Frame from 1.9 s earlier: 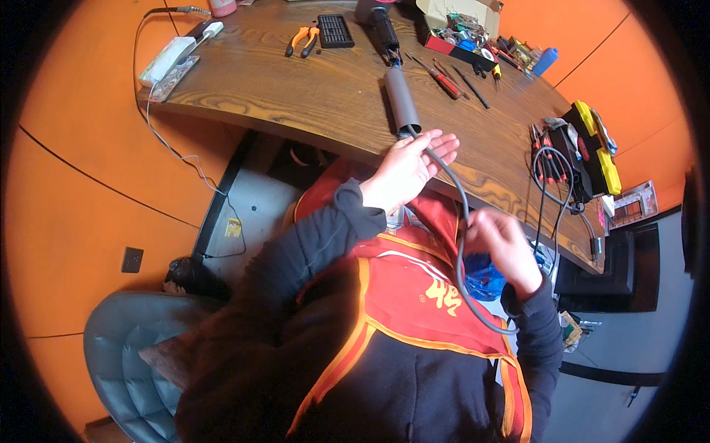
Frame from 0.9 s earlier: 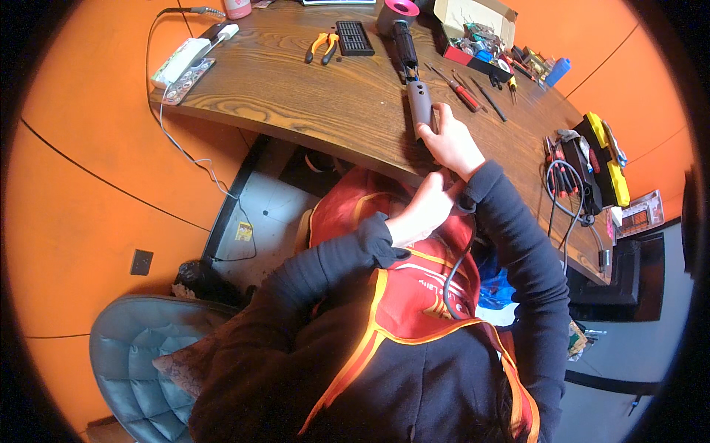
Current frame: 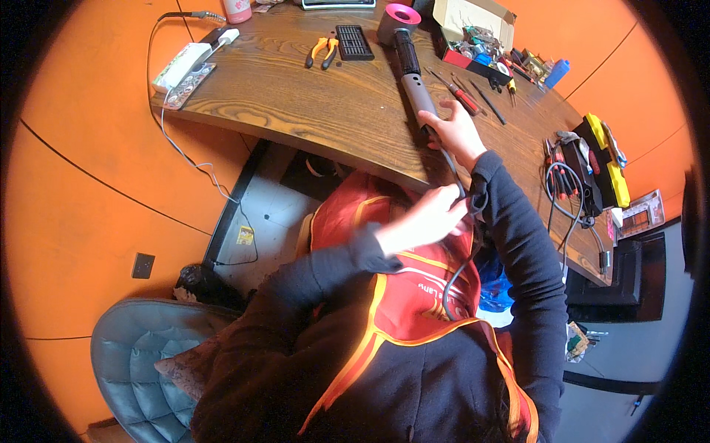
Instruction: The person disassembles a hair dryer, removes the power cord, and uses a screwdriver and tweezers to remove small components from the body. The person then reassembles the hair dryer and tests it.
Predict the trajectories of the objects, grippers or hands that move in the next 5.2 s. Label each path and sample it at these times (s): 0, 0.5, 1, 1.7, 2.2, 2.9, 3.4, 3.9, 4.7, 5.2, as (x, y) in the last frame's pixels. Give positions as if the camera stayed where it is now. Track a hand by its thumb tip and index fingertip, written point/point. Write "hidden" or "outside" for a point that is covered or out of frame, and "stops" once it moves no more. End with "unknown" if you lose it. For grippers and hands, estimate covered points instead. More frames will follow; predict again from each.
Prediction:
hair dryer body with pink ring: (401, 31) (402, 34) (403, 33) (406, 32) (404, 30) (401, 33) (402, 35) (408, 40) (417, 42) (418, 44)
gray handle sleeve: (420, 103) (431, 104) (443, 109) (442, 123) (442, 135) (440, 120) (439, 113) (449, 115) (450, 113) (446, 108)
gray power cord: (458, 269) (454, 272) (454, 272) hidden hidden hidden hidden hidden hidden (480, 259)
left hand: (467, 205)/(463, 207) (404, 49)/(403, 60) (422, 64)/(421, 69) (424, 88)/(422, 77) (423, 81)/(422, 78) (418, 72)/(424, 79) (421, 76)/(426, 81) (409, 44)/(428, 57) (434, 60)/(441, 69) (433, 64)/(442, 75)
right hand: (420, 113)/(438, 109) (435, 117)/(438, 126) (446, 133)/(449, 130) (446, 154)/(456, 142) (440, 169)/(455, 152) (445, 150)/(449, 142) (445, 140)/(448, 136) (463, 135)/(460, 141) (448, 140)/(455, 140) (447, 134)/(452, 132)

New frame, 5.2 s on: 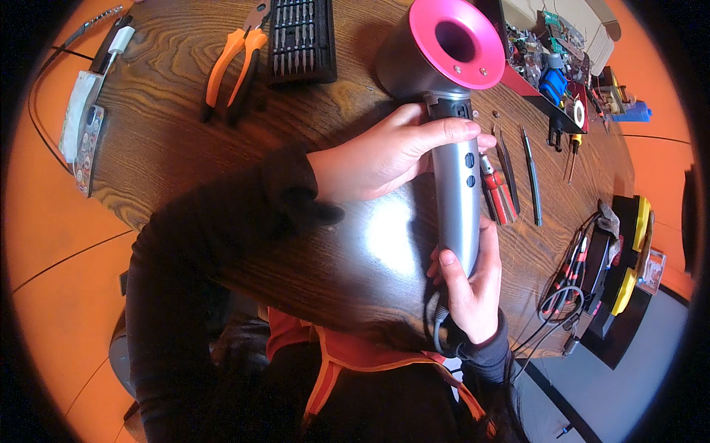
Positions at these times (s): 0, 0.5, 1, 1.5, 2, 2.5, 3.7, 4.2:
hair dryer body with pink ring: (446, 75) (426, 145) (416, 209) (412, 209) (404, 212) (393, 208) (403, 61) (401, 14)
gray handle sleeve: (458, 205) (471, 259) (467, 264) (458, 257) (455, 260) (456, 259) (397, 164) (407, 122)
gray power cord: (439, 338) (481, 349) (490, 356) (492, 351) (492, 347) (499, 360) (421, 345) (437, 305)
left hand: (467, 119)/(478, 128) (285, 87)/(368, 45) (349, 144)/(427, 143) (322, 132)/(428, 140) (348, 147)/(419, 149) (353, 135)/(413, 134) (404, 111)/(417, 112) (398, 33)/(427, 71)
right hand: (440, 253)/(457, 223) (465, 304)/(478, 254) (473, 286)/(492, 254) (467, 285)/(485, 248) (464, 290)/(482, 251) (455, 296)/(474, 250) (467, 257)/(490, 209) unknown

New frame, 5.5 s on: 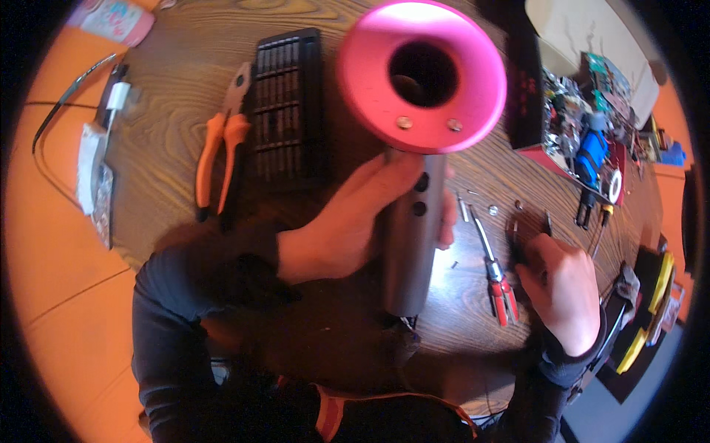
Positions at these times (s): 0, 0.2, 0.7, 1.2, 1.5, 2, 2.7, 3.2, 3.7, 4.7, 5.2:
hair dryer body with pink ring: (419, 111) (422, 108) (435, 108) (434, 111) (433, 108) (426, 88) (408, 88) (407, 91) (438, 93) stops
gray handle sleeve: (413, 238) (410, 238) (419, 235) (417, 232) (413, 230) (413, 219) (401, 223) (400, 223) (414, 222) stops
gray power cord: (406, 385) (400, 388) (398, 388) (400, 387) (402, 386) (402, 392) (430, 378) (436, 372) (398, 386) stops
black curved tweezers: (518, 246) (535, 241) (567, 220) (558, 218) (558, 220) (554, 213) (566, 205) (533, 223) (527, 219) (535, 214) (535, 214)
left hand: (402, 137)/(450, 171) (399, 134)/(456, 168) (393, 134)/(460, 165) (456, 240)/(445, 160) (453, 226)/(438, 156) (453, 203)/(449, 157) (442, 203)/(434, 148) (441, 206)/(430, 146) (455, 218)/(446, 158) (457, 224)/(452, 157) (460, 224)/(449, 154)
right hand: (524, 270)/(537, 259) (541, 246)/(542, 232) (557, 228)/(568, 203) (549, 230)/(560, 205) (548, 231)/(557, 206) (545, 222)/(548, 200) (552, 213)/(560, 188) (529, 227)/(529, 209) (529, 224)/(527, 209) (532, 219)/(529, 198) (531, 220)/(529, 197)

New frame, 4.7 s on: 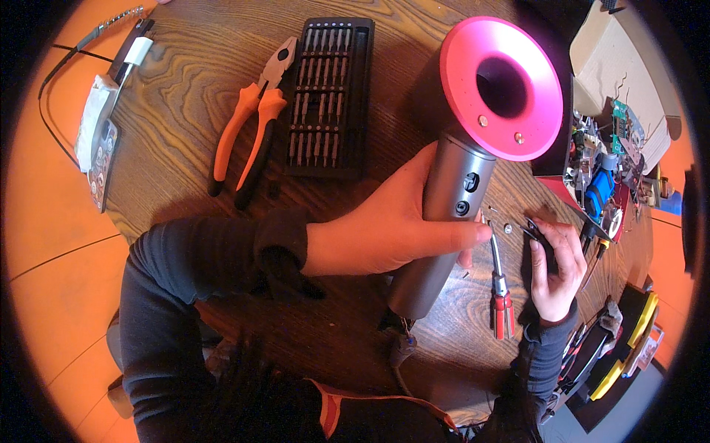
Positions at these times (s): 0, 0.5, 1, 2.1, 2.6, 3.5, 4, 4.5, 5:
hair dryer body with pink ring: (486, 113) (486, 113) (492, 118) (441, 100) (504, 177) (540, 177) (529, 149) (530, 160) (540, 249)
gray handle sleeve: (442, 228) (442, 229) (446, 231) (427, 228) (434, 263) (465, 272) (473, 256) (453, 261) (435, 330)
gray power cord: (406, 390) (407, 389) (404, 388) (452, 379) (420, 386) (378, 390) (386, 390) (399, 422) outside
black curved tweezers: (540, 238) (540, 238) hidden (603, 276) (609, 265) (609, 261) (602, 252) hidden hidden
left hand: (484, 237)/(483, 173) (487, 237)/(479, 169) (488, 238)/(475, 169) (467, 227)/(458, 154) (456, 303)/(473, 204) (484, 310)/(505, 206) (494, 278)/(499, 191) (485, 278)/(506, 189) (471, 345)/(500, 280)

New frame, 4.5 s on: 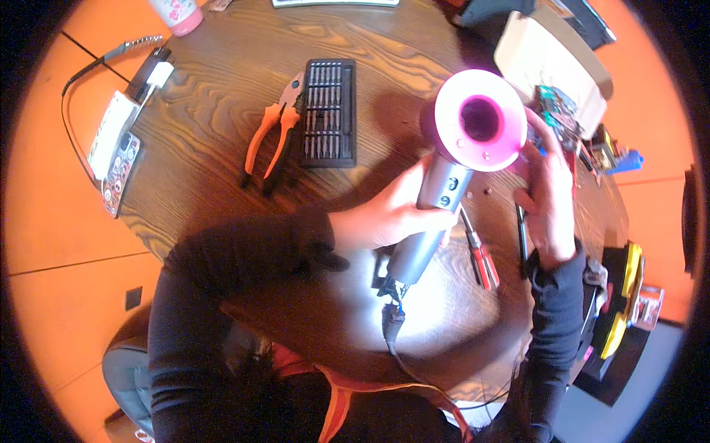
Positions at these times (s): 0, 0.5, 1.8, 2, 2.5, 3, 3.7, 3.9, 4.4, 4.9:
hair dryer body with pink ring: (468, 137) (482, 182) (434, 176) (429, 181) (412, 177) (315, 198) (373, 213) (439, 245) (414, 258) (218, 293)
gray handle sleeve: (428, 221) (426, 274) (412, 274) (403, 282) (409, 278) (356, 301) (387, 313) (407, 325) (408, 327) (348, 346)
gray power cord: (415, 377) (412, 415) (416, 407) (411, 411) (423, 411) (413, 419) (410, 426) (410, 434) (414, 434) (401, 420)
left hand: (454, 225)/(458, 164) (456, 275)/(466, 224) (447, 271)/(433, 241) (437, 280)/(429, 253) (437, 268)/(427, 244) (384, 289)/(360, 249) (417, 307)/(402, 273) (441, 325)/(434, 273) (436, 320)/(421, 283) (359, 328)/(358, 304)
right hand: (542, 149)/(526, 118) (533, 161)/(503, 154) (483, 133)/(456, 132) (481, 136)/(457, 134) (458, 126)/(436, 126) (505, 159)/(515, 134) (492, 236)/(490, 171) (477, 267)/(447, 205) (466, 278)/(438, 209) (401, 370)/(405, 352)

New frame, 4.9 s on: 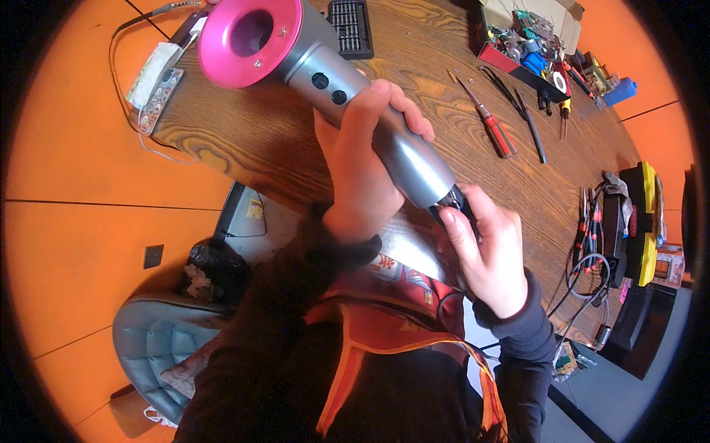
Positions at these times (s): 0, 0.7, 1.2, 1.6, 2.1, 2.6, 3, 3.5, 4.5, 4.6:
hair dryer body with pink ring: (272, 50) (336, 63) (453, 99) (416, 229) (374, 340) (355, 346) (354, 342) (339, 339) (398, 163) (406, 144)
gray handle sleeve: (377, 131) (417, 166) (464, 228) (469, 306) (439, 366) (426, 366) (412, 342) (416, 356) (465, 272) (465, 261)
gray power cord: (446, 301) (460, 313) (463, 355) (467, 386) (470, 369) (472, 351) (479, 326) (478, 314) (491, 357) (498, 352)
left hand: (385, 90)/(382, 74) (437, 138)/(425, 128) (493, 215)/(463, 149) (378, 323)/(338, 198) (360, 376)/(358, 307) (350, 359)/(346, 304) (344, 366)/(373, 319) (329, 365)/(349, 308) (364, 217)/(437, 100) (386, 176)/(447, 72)
right hand: (438, 217)/(439, 202) (432, 254)/(465, 242) (444, 265)/(499, 144) (457, 335)/(468, 289) (426, 375)/(435, 350) (422, 379)/(431, 358) (417, 358)/(420, 333) (417, 369)/(418, 346) (459, 316)/(460, 269) (453, 297)/(455, 252)

